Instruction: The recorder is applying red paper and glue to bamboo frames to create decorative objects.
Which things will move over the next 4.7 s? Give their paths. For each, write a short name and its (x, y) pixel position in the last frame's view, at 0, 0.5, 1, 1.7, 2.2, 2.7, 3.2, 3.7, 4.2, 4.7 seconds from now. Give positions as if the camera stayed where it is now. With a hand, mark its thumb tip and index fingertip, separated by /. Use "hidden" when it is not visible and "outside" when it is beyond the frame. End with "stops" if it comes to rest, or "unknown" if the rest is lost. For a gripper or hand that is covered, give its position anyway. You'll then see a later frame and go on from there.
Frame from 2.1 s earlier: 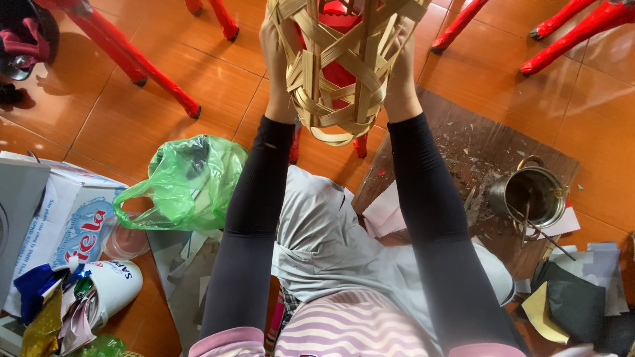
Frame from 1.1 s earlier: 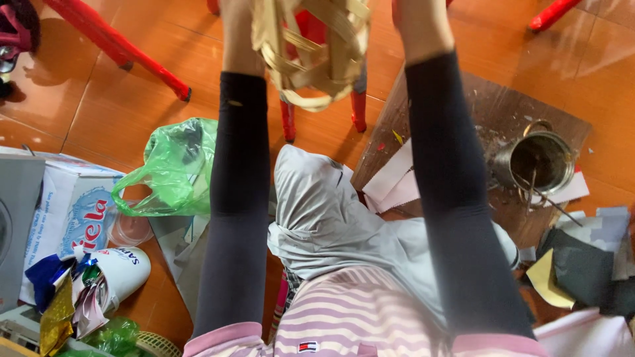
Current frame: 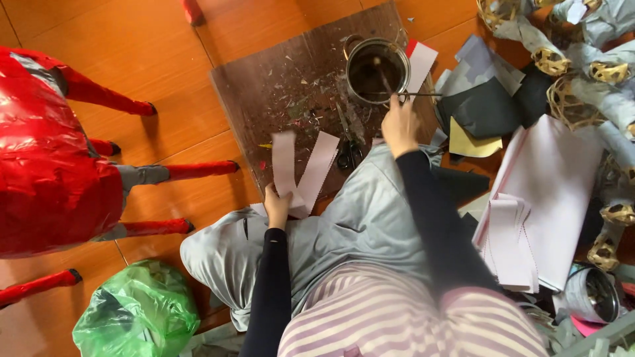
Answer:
red paper strip with white back: (285, 169) (284, 169) (282, 170) (282, 152) (281, 163) (272, 175) (229, 217) (98, 252) outside hidden
thin glue brush stick: (385, 81) (349, 115) (274, 163) (293, 213) (263, 157) (361, 91) (355, 114) stops
left hand: (290, 191)/(279, 183) (290, 188)/(294, 184) (293, 189)/(294, 184) (284, 176)/(291, 171) (283, 185)/(288, 181) (281, 193)/(284, 180) (226, 206)/(223, 191) (90, 248)/(69, 238) outside outside
right hand: (391, 111)/(393, 96) (362, 127)/(349, 132) (313, 174)/(298, 161) (333, 223)/(324, 214) (297, 174)/(285, 160) (375, 122)/(372, 107) (250, 206)/(239, 210) (188, 208)/(176, 204) outside outside

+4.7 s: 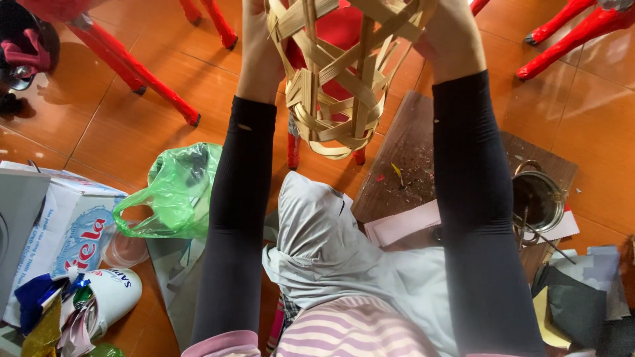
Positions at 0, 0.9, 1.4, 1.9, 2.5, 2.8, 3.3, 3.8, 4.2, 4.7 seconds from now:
red paper strip with white back: (405, 222) (405, 222) (405, 222) (405, 222) (405, 222) (405, 222) (405, 222) (405, 222) (431, 215) (432, 212)
thin glue brush stick: (523, 226) (523, 226) (523, 226) (523, 226) (523, 226) (523, 226) (523, 226) (523, 226) (529, 219) (535, 211)
left hand: (284, 1)/outside outside (306, 15)/outside (296, 16)/(310, 19) (301, 13)/(304, 17) (263, 10)/(268, 15) (205, 29)/(213, 36) (260, 116)/(264, 120) (390, 222)/(386, 208) (381, 221)/(380, 213)
right hand: outside (413, 15)/(389, 20) (412, 46)/(393, 47) (421, 44)/(399, 41) (428, 22)/(405, 27) (434, 11)/(413, 20) (429, 27)/(404, 43) (398, 178)/(401, 172) (454, 216)/(457, 211) (503, 240)/(516, 232)

